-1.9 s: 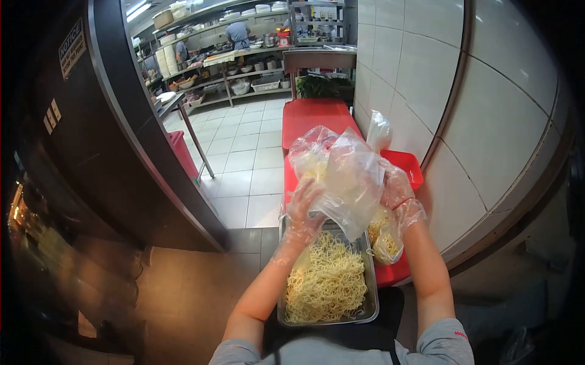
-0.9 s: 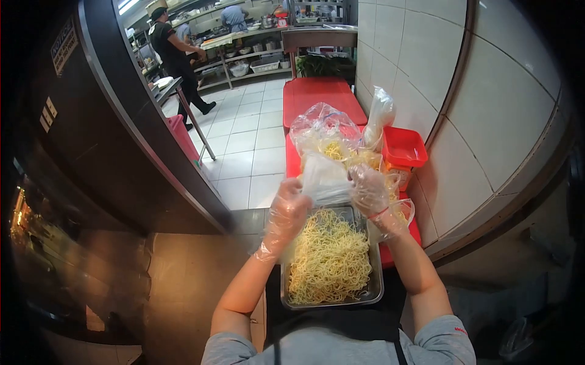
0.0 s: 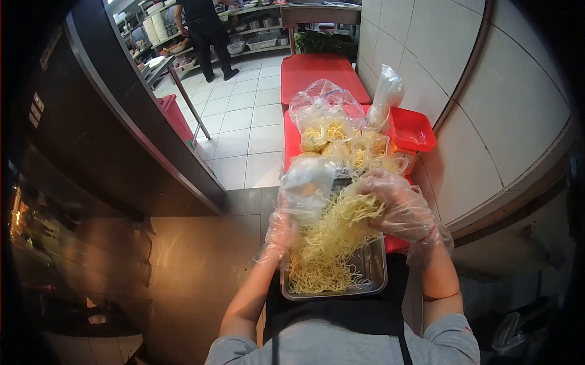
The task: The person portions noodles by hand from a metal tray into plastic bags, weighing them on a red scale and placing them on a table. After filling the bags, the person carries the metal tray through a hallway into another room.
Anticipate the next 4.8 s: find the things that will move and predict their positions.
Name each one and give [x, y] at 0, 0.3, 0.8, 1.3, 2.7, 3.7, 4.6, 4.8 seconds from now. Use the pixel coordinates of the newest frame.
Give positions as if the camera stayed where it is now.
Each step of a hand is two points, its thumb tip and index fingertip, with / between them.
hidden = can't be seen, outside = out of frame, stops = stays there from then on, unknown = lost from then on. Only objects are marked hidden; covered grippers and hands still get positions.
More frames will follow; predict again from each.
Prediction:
clear plastic noodle bag: [306, 185] [277, 162] [286, 167] [282, 169] [306, 173] [324, 177] [323, 180] [324, 203]
pile of loose yellow noodles: [329, 242] [326, 240] [326, 246] [332, 239] [322, 251] stops
left hand: [291, 220]/[283, 193] [273, 197]/[258, 179] [279, 204]/[267, 184] [270, 205]/[258, 184] [291, 196]/[283, 180] [332, 213]/[339, 184] [320, 190]/[316, 156] [326, 214]/[324, 183]
right hand: [364, 215]/[361, 194] [363, 188]/[366, 176] [304, 246]/[296, 207] [346, 191]/[345, 169] [334, 230]/[331, 209] [339, 194]/[330, 194] [337, 207]/[345, 184] [346, 208]/[342, 188]

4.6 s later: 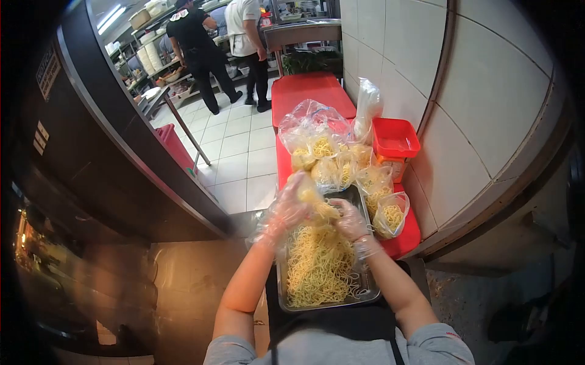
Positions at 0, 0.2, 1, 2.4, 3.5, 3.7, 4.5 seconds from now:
clear plastic noodle bag: [308, 196] [311, 218] [303, 215] [408, 130] [400, 124] [382, 141] [311, 217]
left hand: [305, 206]/[300, 174] [313, 227]/[309, 200] [297, 214]/[293, 200] [405, 130]/[402, 108] [397, 124]/[397, 109] [385, 114]/[384, 99] [297, 221]/[302, 193]
right hand: [326, 221]/[333, 198] [333, 221]/[329, 202] [320, 228]/[330, 195] [322, 241]/[328, 222] [329, 233]/[332, 231] [337, 222]/[337, 220] [293, 192]/[292, 186]

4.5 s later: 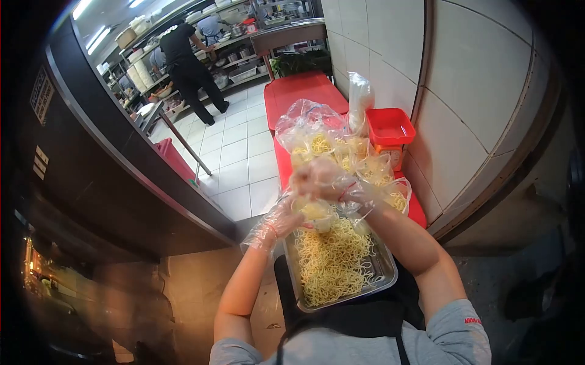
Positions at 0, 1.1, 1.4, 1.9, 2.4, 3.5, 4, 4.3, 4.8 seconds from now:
clear plastic noodle bag: [315, 212] [315, 225] [307, 224] [307, 125] [320, 128] [322, 122] stops
clear plastic noodle bag: hidden hidden hidden hidden hidden hidden [359, 60] [314, 133] [324, 158]
left hand: [302, 217]/[305, 189] [304, 215]/[305, 214] [294, 215]/[295, 207] [304, 98]/[303, 85] [311, 134]/[308, 121] [365, 81]/[365, 79] [322, 28]/[322, 25] [266, 102]/[271, 99] [261, 170]/[259, 150]
right hand: [296, 187]/[293, 182] [302, 205]/[300, 185] [331, 190]/[334, 181] [329, 232]/[333, 216] [329, 233]/[331, 218] unknown

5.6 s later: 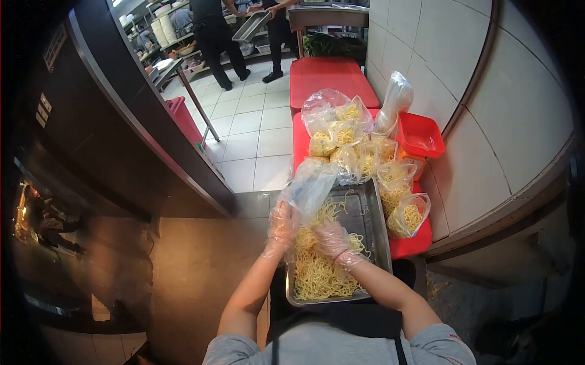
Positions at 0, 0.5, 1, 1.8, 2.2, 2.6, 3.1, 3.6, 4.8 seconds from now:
clear plastic noodle bag: [309, 185] [320, 184] [314, 202] [326, 209] [316, 200] [325, 201] [320, 207] [312, 208] [433, 137]
left hand: [291, 208]/[293, 192] [308, 204]/[330, 180] [331, 232]/[344, 202] [318, 214]/[321, 189] [313, 209]/[312, 185] [314, 213]/[315, 184] [311, 216]/[308, 186] [303, 218]/[304, 191] [422, 146]/[432, 121]
right hand: [313, 250]/[314, 227] [341, 237]/[330, 223] [343, 199]/[336, 199] [338, 212]/[334, 193] [332, 219]/[334, 212] [320, 195]/[319, 182] [330, 215]/[334, 206] [334, 198]/[334, 191] [323, 245]/[322, 220]

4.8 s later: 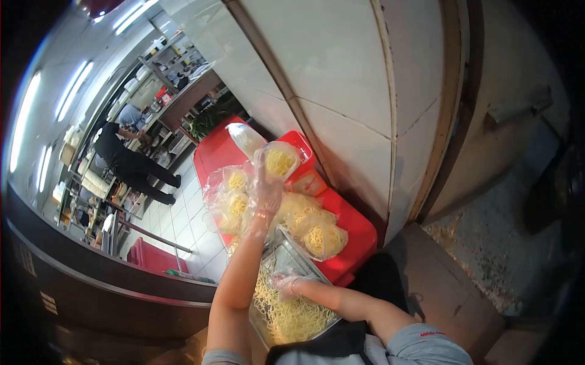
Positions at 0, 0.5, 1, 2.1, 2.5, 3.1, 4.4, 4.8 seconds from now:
clear plastic noodle bag: [279, 162] [279, 166] [253, 157] [243, 289] [241, 291] [237, 291] [283, 160] [283, 163]
left hand: [273, 180]/[263, 152] [263, 213]/[260, 194] [230, 150]/[224, 130] [236, 293]/[225, 269] [232, 301]/[222, 277] [236, 298]/[227, 276] [271, 172]/[265, 149] [264, 214]/[263, 201]
right hand: [279, 300]/[270, 280] [279, 302]/[267, 280] [288, 298]/[285, 292] [224, 275]/[224, 271] [217, 281]/[219, 273] [231, 288]/[219, 275] [288, 288]/[284, 280] [281, 284]/[281, 277]

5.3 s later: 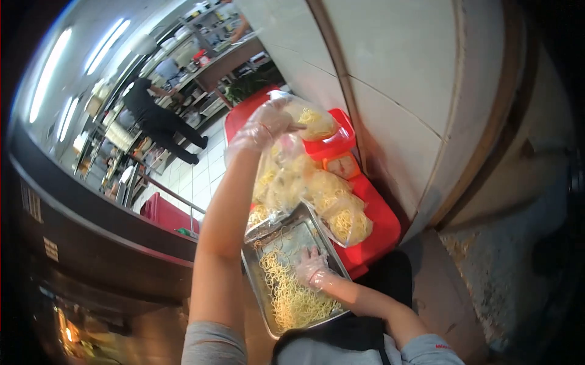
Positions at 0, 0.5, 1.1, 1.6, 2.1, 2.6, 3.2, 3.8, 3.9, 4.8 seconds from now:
clear plastic noodle bag: [311, 121] [232, 140] [239, 169] [244, 168] stops
clear plastic bag: hidden hidden hidden hidden hidden hidden [203, 122] [245, 248] [252, 246] [262, 248]
pile of loose yellow noodles: [294, 297] [294, 297] [294, 297] [294, 297] [294, 297] [294, 297] [294, 297] [294, 297] [294, 297] [280, 312]
left hand: [293, 121]/[296, 101] [232, 124]/[228, 121] [242, 157]/[231, 147] [262, 173]/[257, 165] [230, 247]/[229, 240] [240, 275]/[240, 268] [231, 259]/[228, 252] [230, 258]/[229, 251] [240, 264]/[241, 259] [250, 267]/[247, 260]
right hand: [299, 269]/[298, 258] [301, 274]/[295, 256] [290, 279]/[287, 258] [274, 129]/[271, 96] [297, 100]/[301, 98] [284, 91]/[295, 87] [206, 84]/[212, 97] [293, 285]/[290, 254] [325, 305]/[315, 268] [275, 309]/[265, 299]

